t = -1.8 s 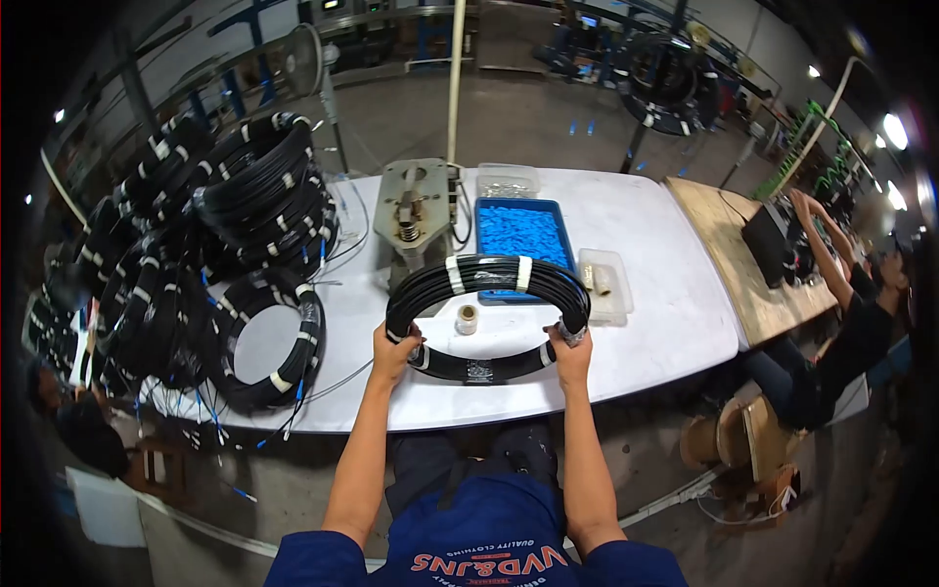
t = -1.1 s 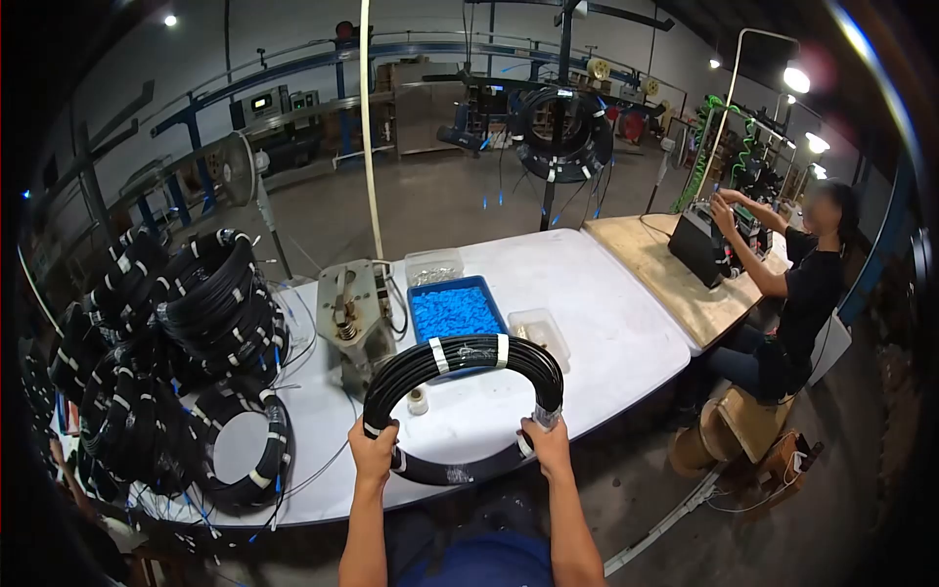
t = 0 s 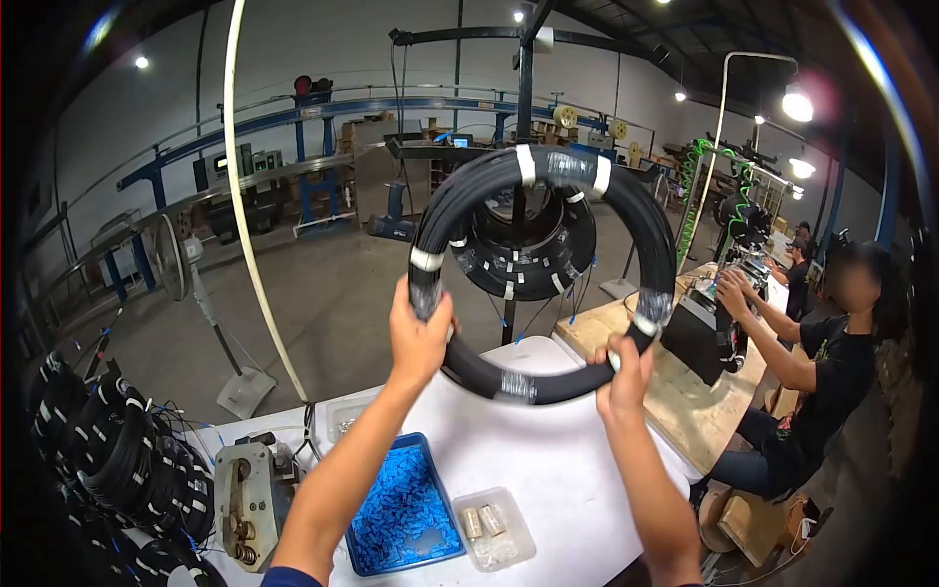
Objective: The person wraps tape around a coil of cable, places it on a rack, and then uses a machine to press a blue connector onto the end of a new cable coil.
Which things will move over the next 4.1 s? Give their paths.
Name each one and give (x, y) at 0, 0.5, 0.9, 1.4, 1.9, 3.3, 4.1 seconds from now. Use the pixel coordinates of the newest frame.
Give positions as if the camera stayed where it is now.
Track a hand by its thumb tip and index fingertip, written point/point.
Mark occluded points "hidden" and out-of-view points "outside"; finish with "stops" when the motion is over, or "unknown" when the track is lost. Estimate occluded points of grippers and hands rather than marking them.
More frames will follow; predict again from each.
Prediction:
black cable coil with tape bands: (541, 273) (527, 235) stops
left hand: (449, 296)/(436, 279) (460, 239)/(442, 218) (464, 250)/(445, 234) (447, 394)/(425, 369) outside outside outside
right hand: (615, 338)/(630, 314) (576, 275)/(583, 270) (567, 280)/(573, 274) (556, 378)/(561, 369) outside outside/(361, 586) outside

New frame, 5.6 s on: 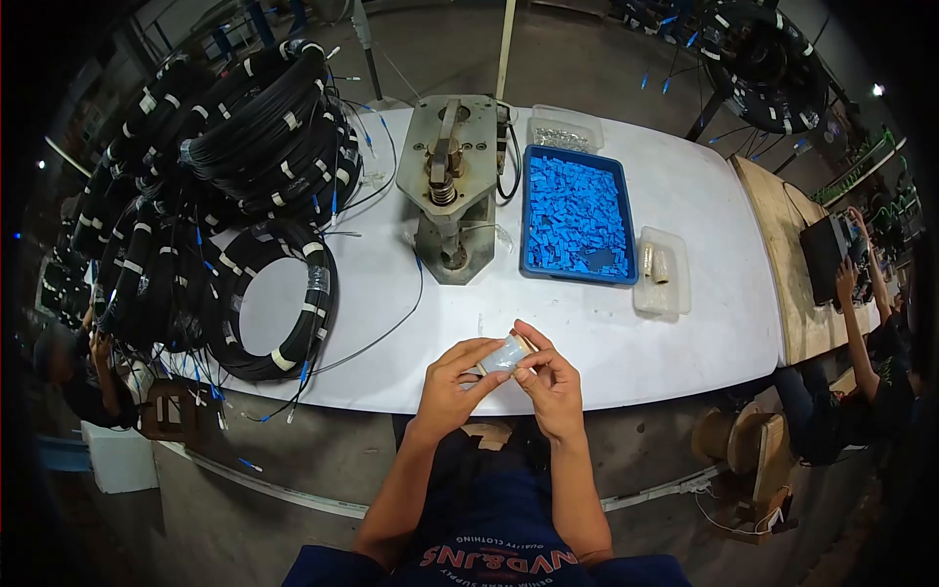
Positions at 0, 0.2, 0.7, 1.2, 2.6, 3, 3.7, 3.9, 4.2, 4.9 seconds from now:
roll of clear tape: (503, 357) (501, 363) (496, 370) (501, 358) (505, 358) (505, 361) (504, 387) (503, 390) (499, 380) (650, 367)
left hand: (503, 378)/(500, 343) (504, 381)/(503, 350) (498, 376)/(495, 372) (484, 370)/(489, 353) (495, 361)/(495, 355) (496, 364)/(492, 361) (496, 381)/(498, 363) (494, 387)/(495, 370) (486, 380)/(484, 363) (572, 390)/(573, 360)
right hand: (514, 371)/(517, 365) (515, 368)/(517, 360) (505, 365)/(506, 361) (517, 352)/(520, 347) (518, 350)/(522, 345) (513, 354)/(515, 351) (516, 360)/(517, 357) (511, 363)/(516, 356) (504, 380)/(515, 355) (570, 388)/(597, 359)

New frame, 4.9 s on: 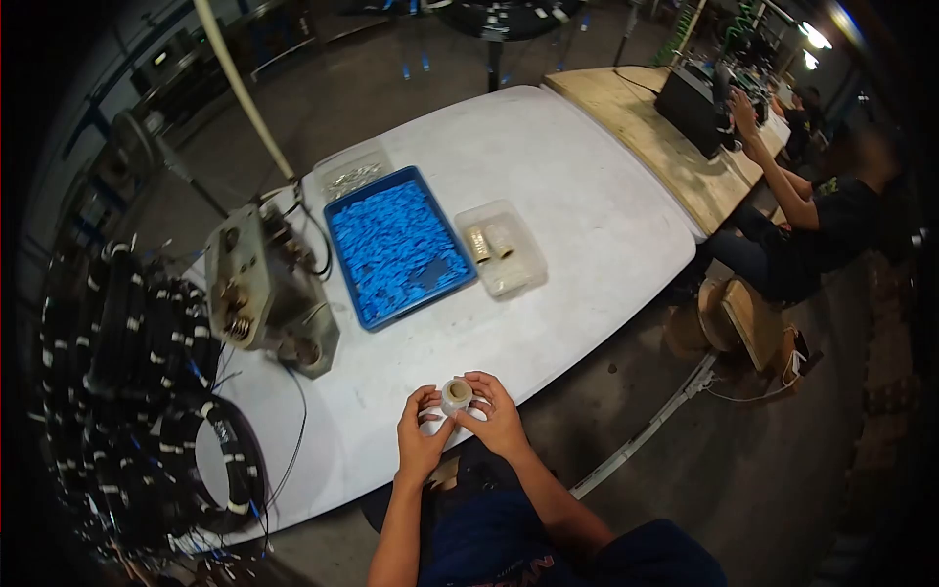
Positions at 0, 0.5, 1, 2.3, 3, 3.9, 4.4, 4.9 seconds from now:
roll of clear tape: (458, 393) (557, 301) (579, 269) hidden hidden (571, 275) stops
black cable coil with blue connectors: (213, 462) (213, 462) (213, 462) (213, 462) (212, 461) (288, 494) (389, 455) (392, 437)
left hand: (455, 418)/(440, 391) (547, 333)/(544, 291) (564, 309)/(559, 263) (249, 554)/(237, 549) (206, 516)/(193, 511) (293, 561)/(263, 559) (365, 520)/(325, 507) (359, 485)/(317, 476)
right hand: (454, 416)/(467, 374) (551, 318)/(567, 293) (573, 290)/(592, 269) (270, 447)/(269, 437) (216, 429)/(216, 407) (305, 457)/(286, 417) (442, 430)/(432, 387) (439, 397)/(441, 361)

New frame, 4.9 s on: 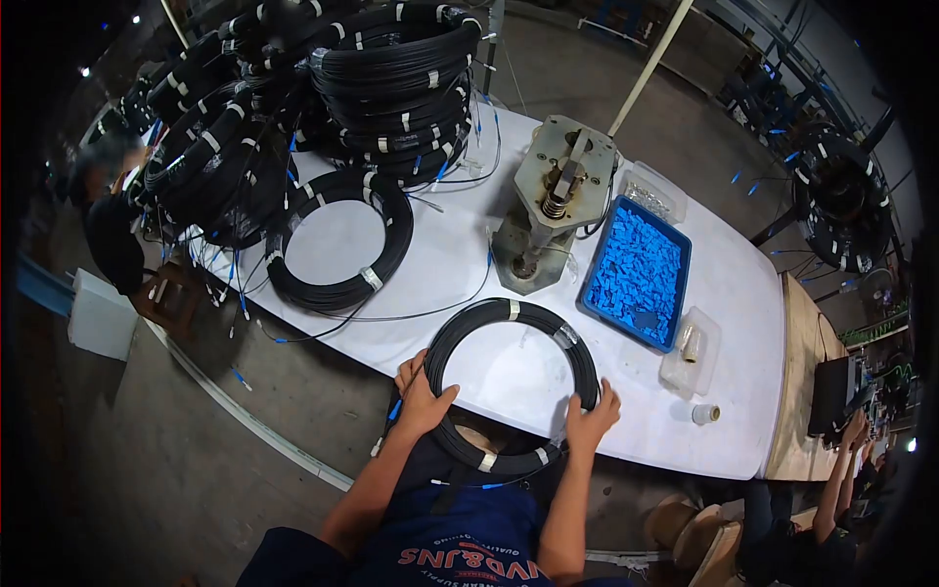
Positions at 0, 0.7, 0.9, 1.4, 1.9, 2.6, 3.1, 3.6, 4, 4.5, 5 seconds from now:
black cable coil with blue connectors: (511, 386) (493, 400) (499, 401) (496, 399) (493, 393) (496, 390) (495, 376) (501, 367) (505, 363) (506, 363) (508, 371)
left hand: (451, 391)/(426, 350) (468, 340)/(481, 312) (507, 341)/(512, 314) (467, 376)/(449, 330) (479, 330)/(498, 303) (503, 337)/(513, 310) (502, 292)/(503, 269) (506, 280)/(507, 273) (509, 267)/(506, 257) (512, 267)/(511, 262) (505, 291)/(508, 279)
right hand: (578, 399)/(609, 380) (544, 443)/(571, 450) (542, 460)/(569, 469) (519, 340)/(526, 314) (562, 345)/(567, 333) (541, 311)/(542, 304) (535, 310)/(538, 304) (536, 289)/(540, 283) (547, 286)/(551, 280) (549, 286)/(550, 286) (538, 301)/(544, 291)

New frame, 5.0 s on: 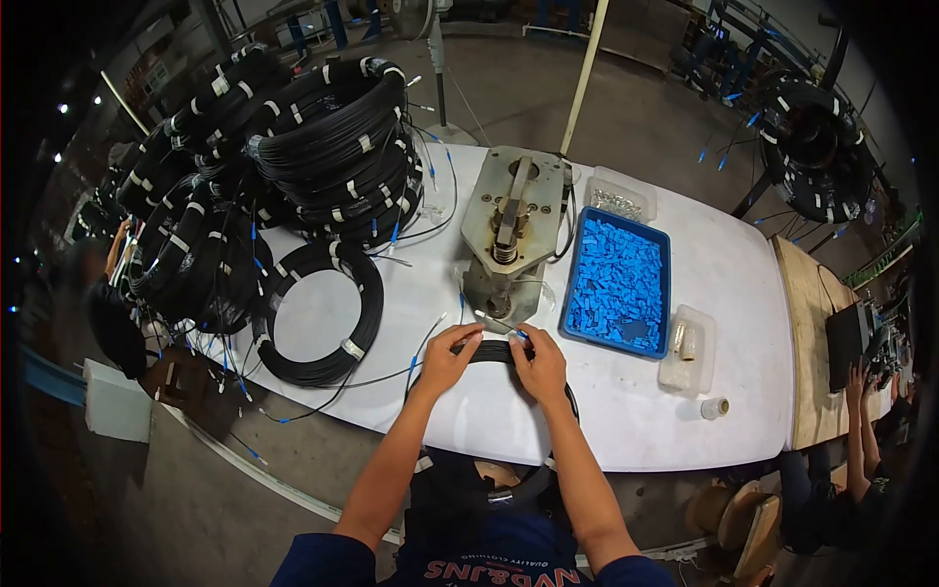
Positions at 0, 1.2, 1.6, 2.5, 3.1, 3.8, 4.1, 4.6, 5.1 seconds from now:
left hand: (479, 339)/(481, 325) (485, 309)/(480, 304) (485, 308)/(480, 303) (477, 320)/(475, 315) (473, 315)/(473, 311) (480, 307)/(480, 304) (482, 307)/(480, 304) (481, 307)/(479, 304) (469, 312)/(478, 292)
right hand: (514, 341)/(519, 330) (517, 319)/(517, 312) stops

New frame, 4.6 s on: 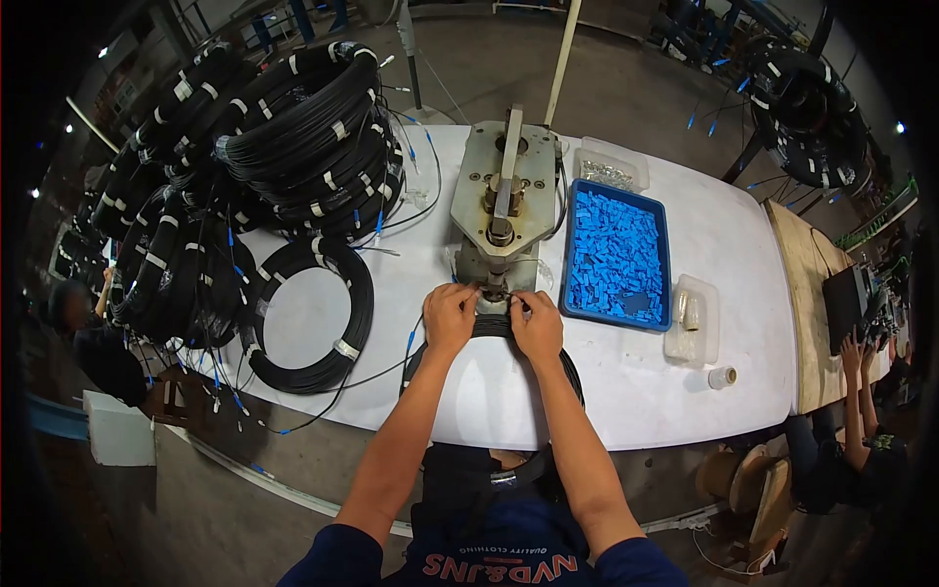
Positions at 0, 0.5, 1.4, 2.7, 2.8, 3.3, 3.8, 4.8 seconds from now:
left hand: (477, 293)/(474, 289) (465, 299)/(472, 276) (470, 300)/(477, 286) (463, 308)/(475, 285) (463, 307)/(475, 285) (467, 308)/(476, 284) (476, 296)/(478, 286) (479, 293)/(479, 289)
right hand: (516, 300)/(515, 296) (516, 300)/(514, 295) (525, 308)/(529, 281) (529, 308)/(520, 293) (528, 308)/(520, 293) (519, 304)/(521, 290) (504, 297)/(506, 293) (510, 294)/(510, 294)

